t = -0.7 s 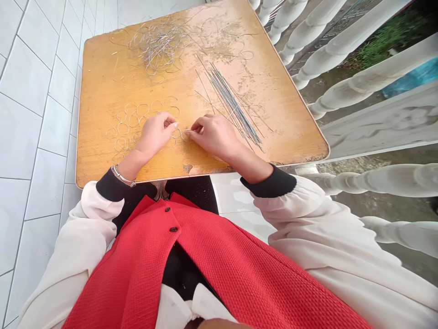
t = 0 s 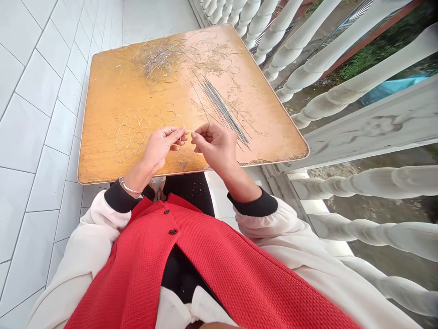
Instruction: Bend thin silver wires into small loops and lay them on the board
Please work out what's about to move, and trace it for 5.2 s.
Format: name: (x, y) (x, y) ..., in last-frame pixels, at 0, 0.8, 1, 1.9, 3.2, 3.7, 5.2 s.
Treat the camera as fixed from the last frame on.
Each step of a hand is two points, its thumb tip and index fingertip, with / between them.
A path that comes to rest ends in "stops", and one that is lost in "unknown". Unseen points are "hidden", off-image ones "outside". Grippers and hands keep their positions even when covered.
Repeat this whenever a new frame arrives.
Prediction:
thin silver figure-eight wire loop: (188, 134) (183, 138) (182, 138) (183, 146) hidden (185, 135) (190, 124)
left hand: (188, 124)/(185, 136) (184, 128)/(179, 138) (184, 127)/(178, 136) (185, 133)/(180, 140) (163, 158)/(164, 141) (168, 137)/(169, 130) (192, 128)/(190, 121)
right hand: (189, 132)/(194, 139) (184, 137)/(187, 143) (182, 141)/(182, 146) (177, 150)/(184, 156) (176, 151)/(172, 133) (193, 142)/(193, 137) (186, 106)/(196, 112)

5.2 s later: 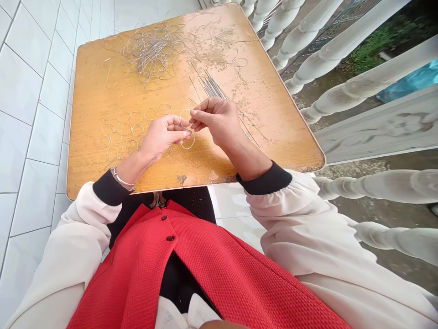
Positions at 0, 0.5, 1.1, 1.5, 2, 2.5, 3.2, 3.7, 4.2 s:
thin silver figure-eight wire loop: (188, 129) (187, 131) (185, 133) (181, 136) (182, 135) (181, 129) (175, 139) (174, 144) (174, 144)
left hand: (189, 134)/(187, 127) (190, 132)/(186, 128) (188, 139)/(185, 126) (188, 138)/(185, 125) (182, 122)/(178, 129) (182, 120)/(176, 125) (158, 130)/(157, 127) (148, 131)/(149, 126) (144, 130)/(145, 126)
right hand: (183, 110)/(194, 116) (184, 112)/(196, 119) (185, 121)/(191, 124) (187, 123)/(189, 126) (184, 118)/(189, 124) (177, 127)/(186, 135) (183, 138)/(186, 141) (177, 155)/(167, 141) (172, 159)/(167, 142)

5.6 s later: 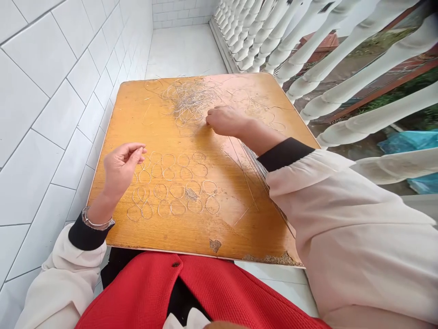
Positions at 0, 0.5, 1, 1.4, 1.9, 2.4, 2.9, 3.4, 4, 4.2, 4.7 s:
thin silver wire strand: (205, 122) (252, 71) (219, 138) (218, 222) (203, 181) (212, 189) (199, 201) (196, 200) (195, 198) (201, 208) (195, 205)
left hand: (143, 150)/(144, 148) (145, 152)/(148, 150) (156, 139)/(159, 134) (186, 184)/(191, 188) (174, 185)/(180, 189) (164, 196)/(166, 201) (174, 203)/(176, 208) (170, 208)/(173, 213) (165, 197)/(169, 198) (175, 205)/(177, 205) (185, 203)/(181, 199)
right hand: (214, 125)/(209, 127) (256, 57)/(258, 59) (212, 132)/(211, 134) (194, 199)/(193, 193) (229, 191)/(216, 185) (264, 193)/(242, 187) (216, 216)/(211, 188) (219, 208)/(208, 199) (224, 211)/(212, 204) (217, 222)/(214, 206) (204, 217)/(195, 219)

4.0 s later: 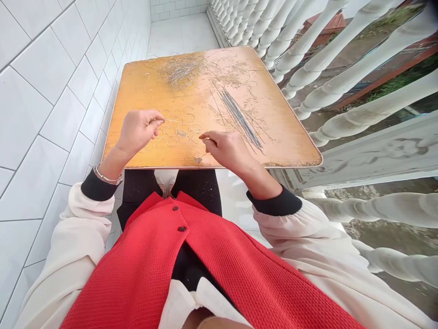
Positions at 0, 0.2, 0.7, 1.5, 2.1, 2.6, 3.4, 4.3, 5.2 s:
thin silver wire strand: (183, 129) (185, 128) (181, 127) (188, 114) (184, 131) (183, 132) (188, 132) (185, 136) (183, 136)
left hand: (160, 123)/(164, 126) (167, 126)/(169, 131) (174, 126)/(172, 131) (176, 122)/(178, 125) (182, 134)/(179, 138) (182, 137)/(178, 142) (194, 164)/(200, 154) (189, 142)/(185, 143) (191, 138)/(185, 144)
right hand: (205, 140)/(198, 141) (198, 142)/(197, 136) (187, 132)/(182, 138) (191, 127)/(187, 133) (185, 127)/(181, 133) (183, 124)/(185, 131) (186, 120)/(188, 128) (181, 124)/(188, 132) (177, 126)/(181, 128)

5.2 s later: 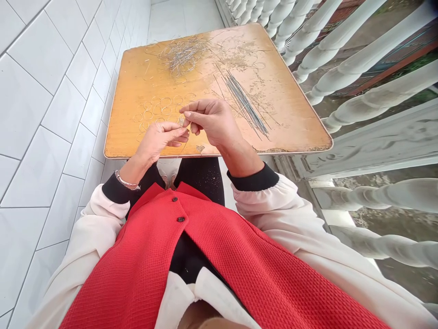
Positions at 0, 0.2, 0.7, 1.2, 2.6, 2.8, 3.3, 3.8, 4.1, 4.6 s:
thin silver wire strand: (185, 123) (184, 124) (177, 134) (173, 137) (168, 130) (167, 132) (173, 138) (175, 131) stops
left hand: (192, 125)/(187, 132) (189, 128)/(185, 133) (178, 119)/(174, 124) (173, 116)/(172, 121) (166, 118)/(163, 117) (166, 120)/(163, 121) (174, 138)/(167, 139) (172, 136)/(170, 126) (172, 132)/(174, 130) (170, 123)/(171, 127)
right hand: (178, 113)/(182, 114) (178, 118)/(182, 119) (173, 138)/(177, 141) (170, 142)/(172, 149) (167, 148)/(164, 144) (175, 143)/(166, 144) (174, 132)/(176, 136) (178, 127)/(177, 128) (184, 124)/(178, 126) (187, 118)/(182, 127)

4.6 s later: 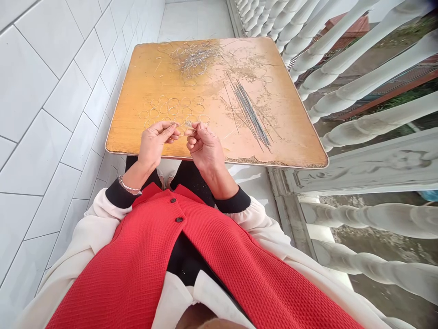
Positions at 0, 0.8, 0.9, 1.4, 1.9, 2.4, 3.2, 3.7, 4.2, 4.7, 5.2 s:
left hand: (178, 123)/(178, 127) (184, 131)/(182, 133) (184, 130)/(182, 133) (182, 127)/(181, 130) (182, 132)/(178, 133) (178, 130)/(175, 120) (175, 126)/(170, 128) (176, 129)/(170, 130) (177, 132)/(173, 133) (179, 137)/(178, 129) (181, 143)/(182, 129)
right hand: (195, 119)/(189, 129) (187, 128)/(183, 139) (186, 130)/(184, 141) (186, 137)/(183, 145) (182, 134)/(176, 133) (182, 127)/(178, 129) (177, 134)/(175, 133) (170, 143)/(174, 134) (174, 140)/(175, 135) (181, 139)/(174, 139) (182, 124)/(183, 132)

